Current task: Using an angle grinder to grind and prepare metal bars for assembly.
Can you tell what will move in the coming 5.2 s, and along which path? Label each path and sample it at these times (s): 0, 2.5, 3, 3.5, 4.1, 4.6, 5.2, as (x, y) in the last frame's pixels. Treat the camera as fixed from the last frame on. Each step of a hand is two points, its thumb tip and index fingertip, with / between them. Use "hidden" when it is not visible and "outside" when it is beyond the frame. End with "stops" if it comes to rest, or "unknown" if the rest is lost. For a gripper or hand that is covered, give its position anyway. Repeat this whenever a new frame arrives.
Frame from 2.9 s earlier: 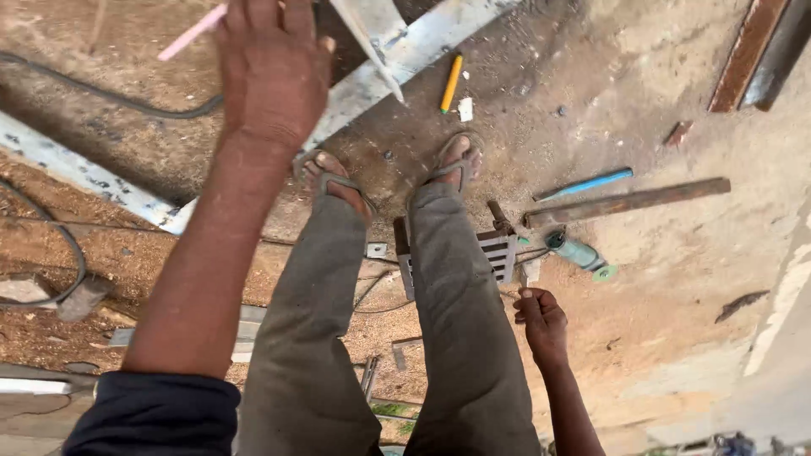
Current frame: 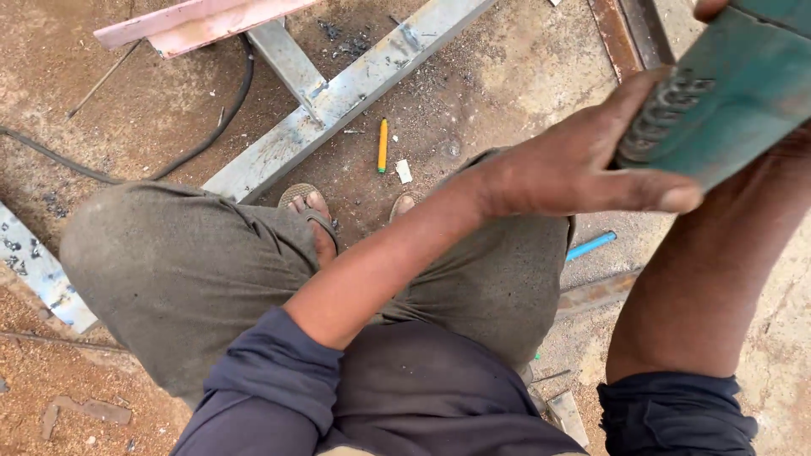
teal angle grinder: (741, 89) hidden (553, 92) (520, 93) (499, 89) (499, 84) (499, 82)
rusty angle iron bar with pink paint: (228, 18) (227, 212) (286, 180) (276, 179) (290, 178) (292, 175) (295, 175)
left hand: (668, 204)/(686, 85) (318, 154)/(297, 154) (279, 207)/(236, 201) (267, 210)/(227, 185) (264, 214)/(232, 190) stops

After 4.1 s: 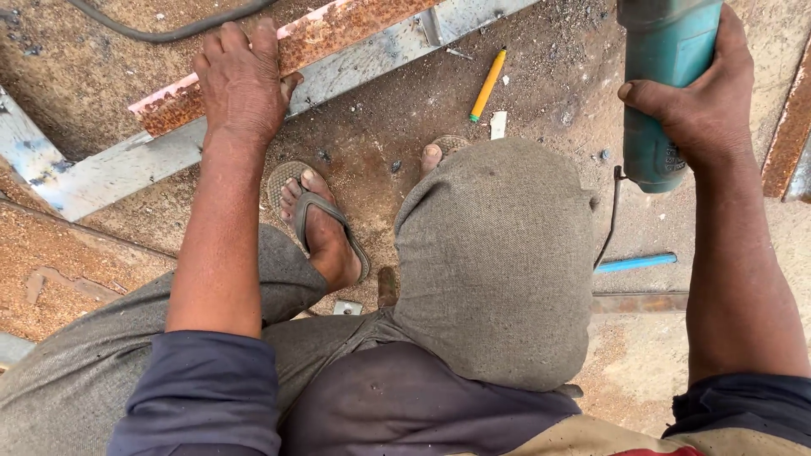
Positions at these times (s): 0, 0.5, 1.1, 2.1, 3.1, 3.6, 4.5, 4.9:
teal angle grinder: (668, 51) (674, 43) (674, 37) (672, 23) (662, 31) (673, 40) (678, 33) (676, 26)
rusty angle iron bar with pink paint: (332, 32) (336, 28) (341, 29) (346, 28) (362, 34) (360, 33) (373, 39) (364, 37)
left hand: (296, 79)/(263, 26) (297, 78)/(261, 22) (296, 83)/(263, 27) (297, 85)/(268, 31) (291, 92)/(276, 52) (304, 92)/(288, 36) (310, 95)/(300, 54) (290, 84)/(294, 40)
right hand: (630, 100)/(681, 20) (635, 97)/(692, 15) (631, 89)/(706, 2) (631, 69)/outside (630, 84)/outside (636, 99)/(723, 16) (635, 91)/(714, 13) (632, 83)/(713, 4)

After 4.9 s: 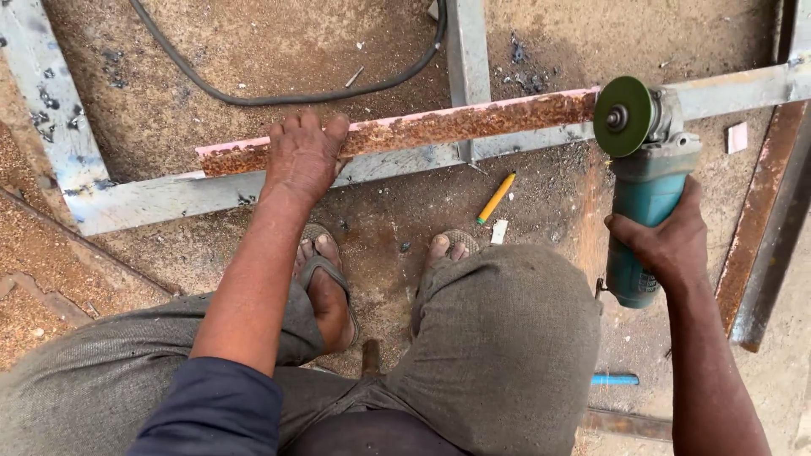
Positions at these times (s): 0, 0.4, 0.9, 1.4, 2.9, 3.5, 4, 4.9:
rusty angle iron bar with pink paint: (403, 133) (411, 125) (398, 124) (391, 116) (401, 132) stops
left hand: (330, 154)/(345, 121) (335, 158)/(348, 123) (341, 157)/(329, 115) (333, 149)/(324, 106) (339, 167)/(328, 133) stops
right hand: (613, 222)/(676, 179) (626, 217)/(694, 171) (623, 219)/(685, 173) (622, 223)/(689, 168) (625, 215)/(686, 164) (624, 217)/(687, 159) (625, 215)/(682, 161) (623, 217)/(682, 166)

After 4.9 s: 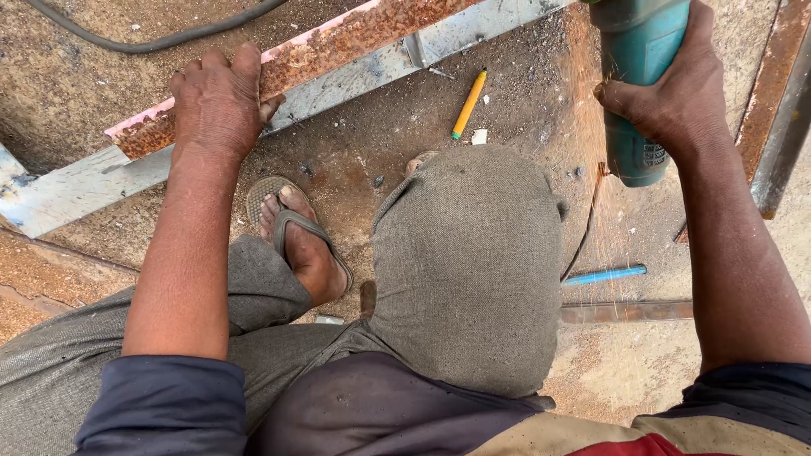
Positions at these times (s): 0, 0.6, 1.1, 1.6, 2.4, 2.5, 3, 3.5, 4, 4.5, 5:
right hand: (610, 97)/(677, 13) (610, 95)/(679, 14) (616, 97)/(681, 6) (612, 98)/(683, 5) (610, 95)/outside (610, 95)/outside (609, 96)/outside (610, 92)/outside (608, 91)/outside (609, 91)/outside (605, 92)/(670, 3)

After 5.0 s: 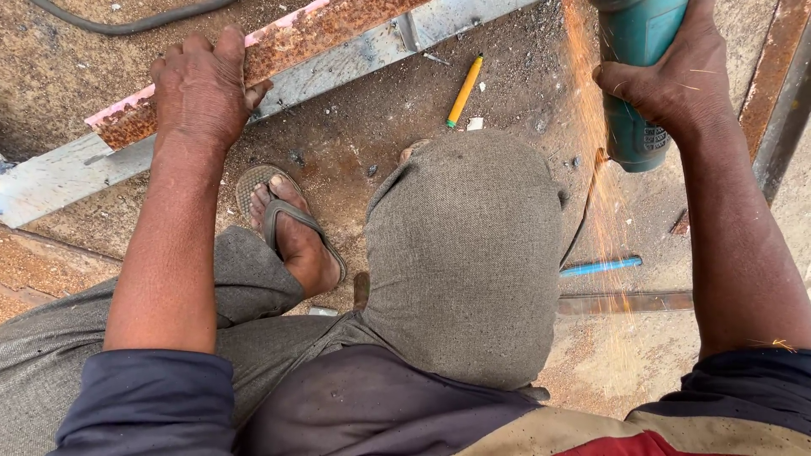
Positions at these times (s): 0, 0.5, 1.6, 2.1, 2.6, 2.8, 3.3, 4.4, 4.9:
teal angle grinder: (640, 30) (642, 31) hidden (726, 67) (679, 73) (658, 69) (626, 75) (620, 69) (609, 64)
rusty angle iron bar with pink paint: (317, 29) (318, 30) (299, 89) (302, 88) (306, 87) (317, 77) (344, 78) (317, 94) (340, 90)
left hand: (267, 89)/(231, 43) (269, 89)/(231, 45) (268, 120)/(231, 95) unknown

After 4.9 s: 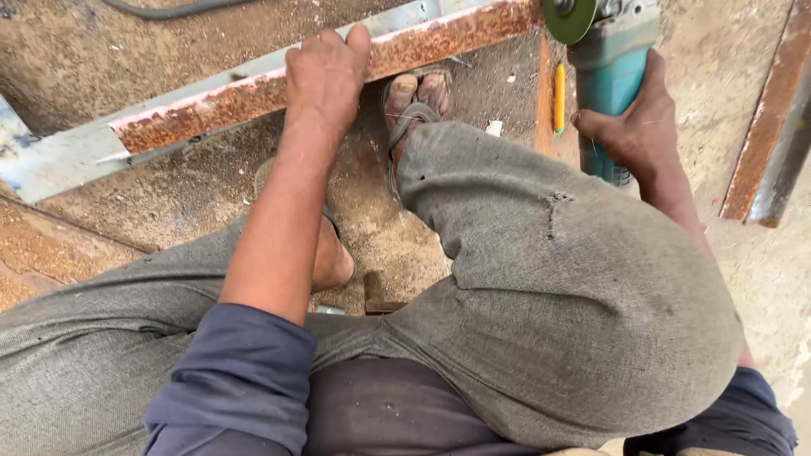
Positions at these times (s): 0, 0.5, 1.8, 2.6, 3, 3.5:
rusty angle iron bar with pink paint: (342, 67) (326, 54) (349, 47) stops
left hand: (341, 54)/(344, 44) (328, 49)/(342, 40) (347, 46)/(358, 27) (341, 51)/(353, 24) (342, 43)/(362, 21) (342, 44)/(363, 23)
right hand: (588, 114)/(639, 48) (591, 112)/(641, 49) (595, 118)/(661, 52) stops

